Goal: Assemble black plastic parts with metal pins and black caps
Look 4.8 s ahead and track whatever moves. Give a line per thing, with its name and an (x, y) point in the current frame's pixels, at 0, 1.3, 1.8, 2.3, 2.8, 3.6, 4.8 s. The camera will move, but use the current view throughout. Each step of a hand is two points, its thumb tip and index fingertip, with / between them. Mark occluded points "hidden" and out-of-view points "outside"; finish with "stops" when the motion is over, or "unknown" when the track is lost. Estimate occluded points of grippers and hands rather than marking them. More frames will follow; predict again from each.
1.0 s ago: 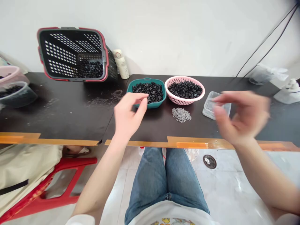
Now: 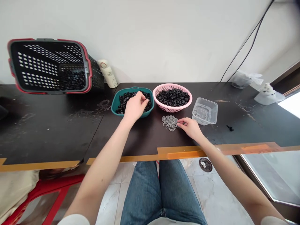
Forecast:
small black plastic wheel part: hidden (156, 151) (158, 158) (158, 160) (159, 157) (160, 152) (151, 158)
small metal pin: hidden (163, 148) (161, 157) (161, 160) (162, 157) (163, 152) (154, 157)
left hand: (148, 103)/(147, 104) (160, 154)/(156, 148) (163, 163)/(159, 157) (164, 165)/(160, 159) (160, 155)/(161, 158) (158, 150)/(162, 153) (156, 161)/(152, 156)
right hand: (178, 124)/(177, 123) (169, 146)/(168, 146) (162, 160)/(162, 158) (165, 164)/(166, 164) (164, 159)/(164, 158) (166, 145)/(164, 142) (161, 158)/(163, 153)

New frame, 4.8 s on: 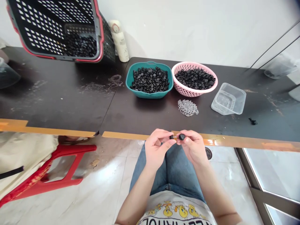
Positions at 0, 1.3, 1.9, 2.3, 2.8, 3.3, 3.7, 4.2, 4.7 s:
small black plastic wheel part: (171, 137) (181, 143) (178, 142) (178, 142) (180, 145) stops
round black plastic cap: (182, 137) (184, 140) (181, 140) (180, 140) (182, 143) stops
left hand: (176, 140)/(172, 135) (185, 147)/(182, 144) (183, 144)/(180, 143) (183, 144)/(180, 143) (185, 148)/(179, 146) (187, 149)/(181, 147) (188, 147)/(183, 146) (191, 148)/(181, 144) (188, 149)/(176, 151)
right hand: (183, 139)/(183, 134) (186, 140)/(187, 142) (184, 141)/(186, 140) (183, 141)/(186, 139) (185, 144)/(186, 140) (188, 146)/(191, 142) (188, 146)/(190, 142) (187, 144)/(185, 139) (187, 145)/(186, 141)

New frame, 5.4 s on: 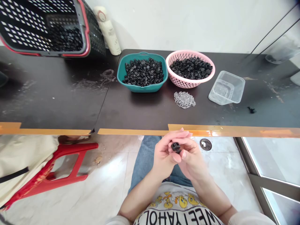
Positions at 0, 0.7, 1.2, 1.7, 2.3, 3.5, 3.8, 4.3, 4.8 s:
small black plastic wheel part: (175, 148) (177, 156) (177, 155) (178, 163) (175, 162) (150, 114) (151, 110) stops
round black plastic cap: (176, 146) (177, 154) (178, 154) (179, 162) (176, 162) (152, 113) (151, 110) stops
left hand: (184, 166)/(187, 135) (178, 165)/(187, 139) (182, 165)/(188, 151) (189, 179)/(191, 160) (187, 183)/(187, 160) (154, 114)/(155, 113) (150, 111)/(149, 107) (147, 84)/(150, 83) (161, 103)/(165, 100)
right hand: (179, 154)/(177, 142) (180, 160)/(183, 149) (184, 160)/(190, 152) (185, 169)/(194, 162) (180, 165)/(189, 164) (181, 102)/(179, 101) (174, 102)/(175, 102) (177, 101)/(177, 103) (179, 109)/(180, 109)

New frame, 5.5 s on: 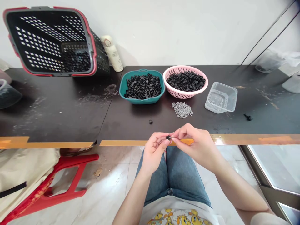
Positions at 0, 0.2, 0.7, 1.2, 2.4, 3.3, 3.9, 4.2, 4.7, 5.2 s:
small black plastic wheel part: (168, 137) (168, 139) (169, 140) (170, 135) (165, 134) (168, 134) (168, 134) (168, 135) (175, 144) (175, 145)
small metal pin: (172, 137) (172, 139) hidden hidden (167, 133) hidden hidden hidden hidden hidden
round black plastic cap: hidden hidden hidden hidden (176, 122) (171, 130) (170, 132) (170, 133) (175, 141) (176, 143)
left hand: (169, 140)/(168, 136) (170, 141)/(169, 138) (170, 141)/(169, 138) (171, 136)/(170, 135) (165, 136)/(164, 134) (170, 136)/(167, 134) (170, 137)/(167, 136) (171, 138)/(168, 136) (181, 147)/(171, 146) (179, 150)/(171, 149)
right hand: (176, 139)/(182, 141) (177, 140)/(181, 143) (175, 140)/(176, 140) (176, 135)/(173, 133) (176, 123)/(174, 120) (172, 130)/(167, 131) (173, 133)/(169, 130) (173, 134)/(169, 132) (178, 138)/(180, 146) (180, 142)/(178, 141)

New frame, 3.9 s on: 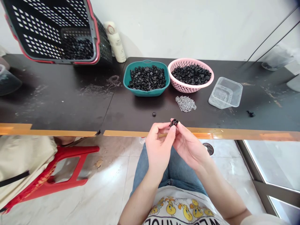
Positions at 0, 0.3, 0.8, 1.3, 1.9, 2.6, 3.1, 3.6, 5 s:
small black plastic wheel part: (173, 124) (173, 125) (180, 133) (182, 133) (187, 143) (188, 150) (184, 144) (187, 142) (189, 152)
round black plastic cap: (175, 122) (175, 123) (180, 130) (182, 131) (188, 140) (188, 146) (182, 140) (184, 139) (188, 150)
left hand: (175, 127)/(172, 126) (177, 128)/(173, 126) (186, 136)/(176, 136) (185, 138)/(177, 137) (193, 149)/(186, 126) (196, 160)/(184, 141) (193, 149)/(177, 133) (190, 148)/(183, 135) (192, 161)/(186, 146)
right hand: (178, 123)/(174, 121) (179, 124)/(174, 122) (184, 128)/(186, 135) (187, 131)/(184, 129) (192, 143)/(193, 138) (195, 155)/(187, 143) (189, 144)/(184, 135) (190, 144)/(190, 131) (193, 158)/(193, 148)

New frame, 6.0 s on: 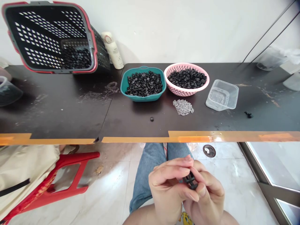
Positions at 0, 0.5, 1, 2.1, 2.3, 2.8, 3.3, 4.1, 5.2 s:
small black plastic wheel part: (191, 182) (189, 177) (185, 171) (186, 172) (184, 170) (183, 167) (180, 166) (184, 170) (179, 151)
round black plastic cap: (189, 179) (187, 173) (184, 168) (183, 169) (182, 166) (181, 164) (180, 164) (184, 168) (180, 151)
left hand: (201, 205)/(188, 177) (195, 194)/(186, 170) (190, 181)/(183, 164) (191, 186)/(183, 165) (188, 183)/(181, 161) (182, 176)/(178, 161) (183, 173)/(179, 161) (186, 178)/(184, 164) (181, 153)/(181, 147)
right hand: (198, 188)/(192, 176) (197, 184)/(194, 172) (193, 177)/(189, 168) (193, 179)/(189, 170) (192, 175)/(189, 164) (190, 173)/(188, 163) (185, 170)/(185, 164) (187, 174)/(186, 171) (184, 150)/(181, 144)

